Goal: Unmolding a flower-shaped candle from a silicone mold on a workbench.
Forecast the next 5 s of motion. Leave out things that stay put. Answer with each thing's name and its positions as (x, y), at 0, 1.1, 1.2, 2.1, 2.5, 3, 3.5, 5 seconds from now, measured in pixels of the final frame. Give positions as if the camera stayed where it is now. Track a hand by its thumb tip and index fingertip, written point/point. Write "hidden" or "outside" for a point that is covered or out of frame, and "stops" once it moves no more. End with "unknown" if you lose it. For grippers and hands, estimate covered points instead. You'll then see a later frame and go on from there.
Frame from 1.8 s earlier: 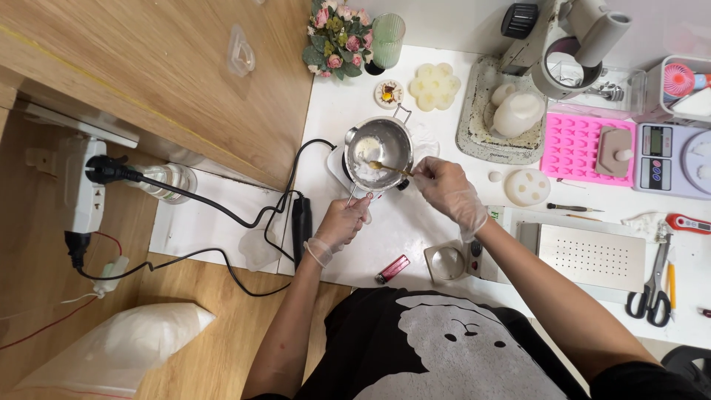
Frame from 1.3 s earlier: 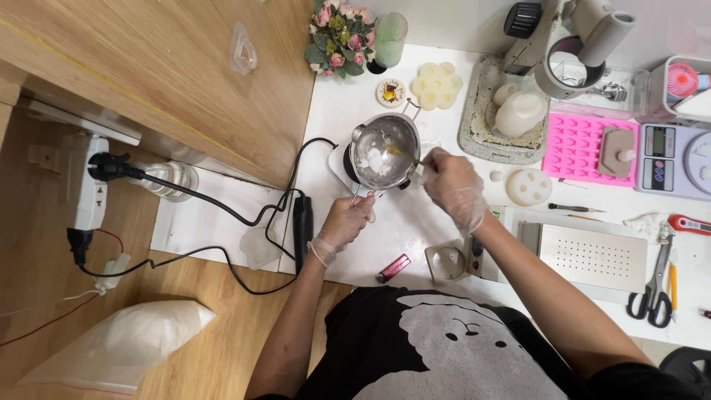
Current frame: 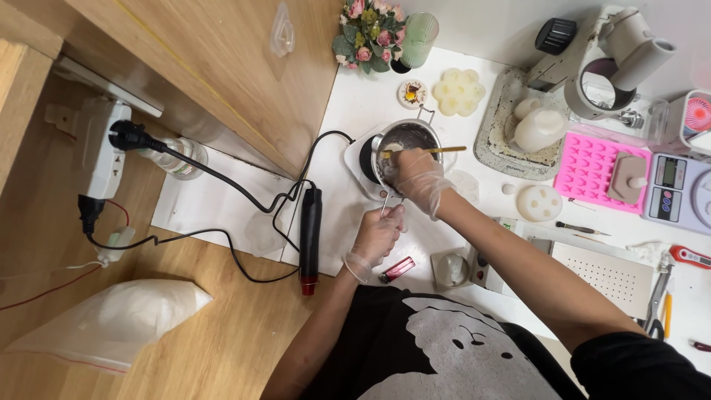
steel melting pot with wire handle: (407, 153) (405, 161) (405, 161) (402, 165) (404, 165) (410, 169) (409, 171) (396, 151)
small white wax piece: (390, 153) (389, 174) (390, 177) hidden hidden (407, 188) hidden (417, 140)
left hand: (400, 206)/(398, 228) (397, 211)/(392, 233) (396, 212)/(391, 234) (391, 213)/(387, 235) (392, 212)/(387, 235) (397, 215)/(390, 237) (394, 216)/(389, 237) (386, 202)/(378, 202)
right hand: (394, 175)/(400, 171) (399, 188)/(391, 178) (400, 186)/(389, 176) (400, 193)/(396, 192) (403, 201)/(394, 192) (405, 187)/(394, 185) (415, 195)/(394, 197) (412, 143)/(410, 138)

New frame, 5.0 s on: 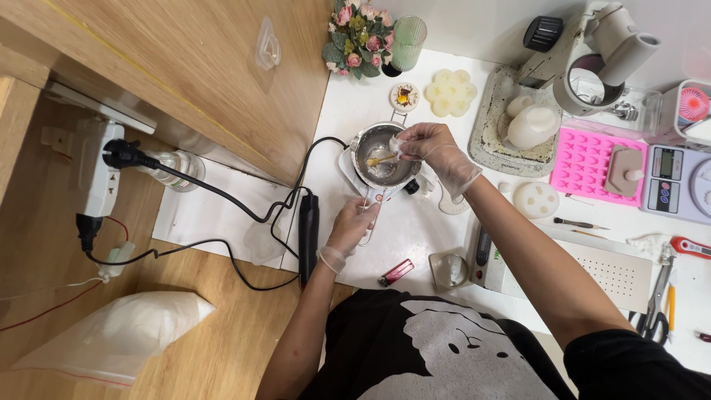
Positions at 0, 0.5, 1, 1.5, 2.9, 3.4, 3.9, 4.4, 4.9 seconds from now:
left hand: (377, 205)/(371, 206) (389, 158)/(379, 124) (400, 146)/(401, 128) (397, 146)/(395, 138) (394, 151)/(392, 131) (396, 158)/(402, 138) (399, 149)/(399, 141) (389, 148)/(392, 137) (394, 143)/(395, 142)

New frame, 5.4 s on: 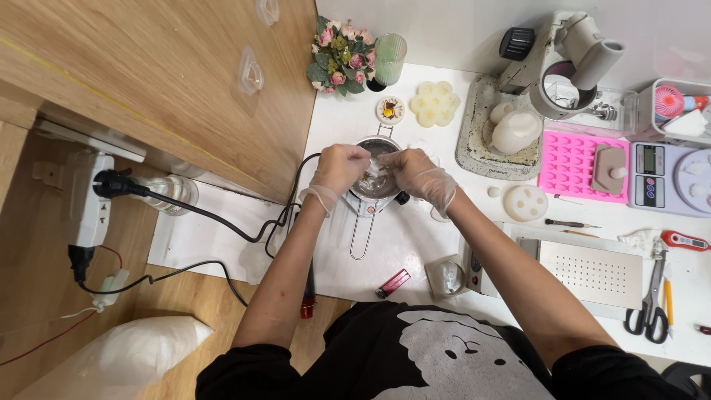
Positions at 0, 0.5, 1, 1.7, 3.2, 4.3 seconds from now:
long gold spoon: hidden (378, 175) (378, 175) (378, 175) (398, 177) (395, 180)
left hand: (370, 159)/(368, 158) (340, 150)/(356, 150) (368, 167)/(365, 141) (368, 161)/(377, 156) (377, 154)/(385, 148) (380, 152)/(393, 150)
right hand: (388, 171)/(378, 158) (400, 163)/(385, 149) (396, 153)/(386, 149) (424, 121)/(403, 129) (424, 199)/(421, 204) (409, 208)/(406, 214)

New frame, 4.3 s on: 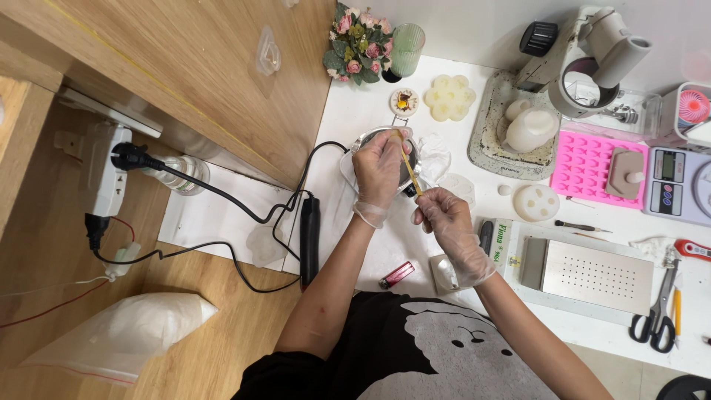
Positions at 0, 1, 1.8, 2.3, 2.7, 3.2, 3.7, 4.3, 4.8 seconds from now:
long gold spoon: (409, 169) (407, 176) (416, 174) (418, 176) (417, 175) (435, 171) (436, 175) (423, 174) (420, 178)
left hand: (396, 139)/(409, 138) (397, 135)/(408, 140) (393, 138)/(398, 134) (396, 143)/(398, 138) (392, 143)/(395, 139) (383, 145)/(383, 144) (372, 159)/(386, 146) (377, 160)/(388, 147) (359, 150)/(365, 130)
right hand: (420, 199)/(416, 205) (412, 203)/(408, 212) (434, 206)/(432, 215) (433, 206)/(433, 216) (434, 207)/(434, 216) (448, 204)/(448, 213) (450, 207)/(449, 214) (443, 198)/(444, 197) (443, 200)/(442, 198)

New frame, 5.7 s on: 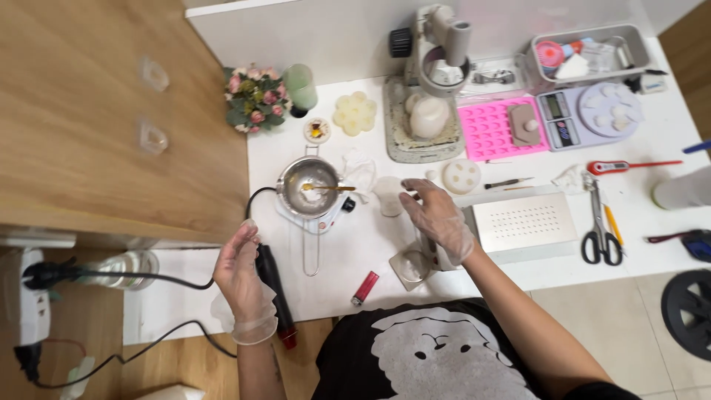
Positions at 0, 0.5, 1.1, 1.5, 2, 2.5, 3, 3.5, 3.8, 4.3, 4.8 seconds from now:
translucent silicone mold with white candle: (429, 117) (429, 117) (415, 125) (415, 127) (419, 132) (423, 131) (422, 132) (424, 136) (424, 136) (430, 139) (433, 140)
left hand: (251, 243)/(248, 227) (334, 233)/(331, 217) (396, 264)/(392, 252) (441, 183)/(441, 175) (409, 127)/(394, 129) (407, 124)/(406, 126) (407, 124)/(406, 120) (408, 129)/(410, 123) (407, 133)/(410, 126) (414, 135)/(419, 117) (425, 132)/(396, 136)
right hand: (401, 194)/(405, 183) (449, 148)/(466, 117) (413, 123)/(414, 103) (418, 115)/(414, 105) (427, 113)/(420, 112) (434, 107)/(430, 110) (433, 116)/(425, 112) (429, 115)/(429, 118) (431, 116)/(430, 116) (440, 125)/(439, 126) (449, 126)/(446, 129)

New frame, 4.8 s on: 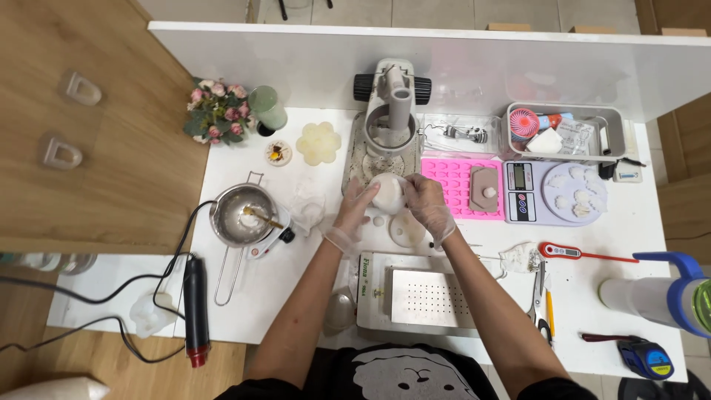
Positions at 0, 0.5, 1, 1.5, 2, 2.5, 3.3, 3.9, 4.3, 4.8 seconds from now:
translucent silicone mold with white candle: (388, 192) (385, 214) (381, 232) (385, 242) (403, 240) (399, 247) (396, 233) (392, 217) (390, 191) (385, 183)
left hand: (376, 186)/(355, 179) (366, 199)/(373, 193) (357, 219)/(376, 205) (362, 226)/(376, 213) (383, 229)/(386, 214) (375, 225)/(377, 229) (373, 226)/(375, 213) (369, 214)/(363, 188) (375, 186)/(373, 172) (364, 179)/(366, 173)
right hand: (404, 183)/(403, 184) (406, 208)/(405, 202) (405, 230)/(403, 221) (410, 243)/(412, 214) (428, 236)/(418, 217) (425, 243)/(424, 229) (429, 230)/(423, 225) (410, 214)/(405, 201) (406, 188)/(399, 175) (404, 182)/(400, 178)

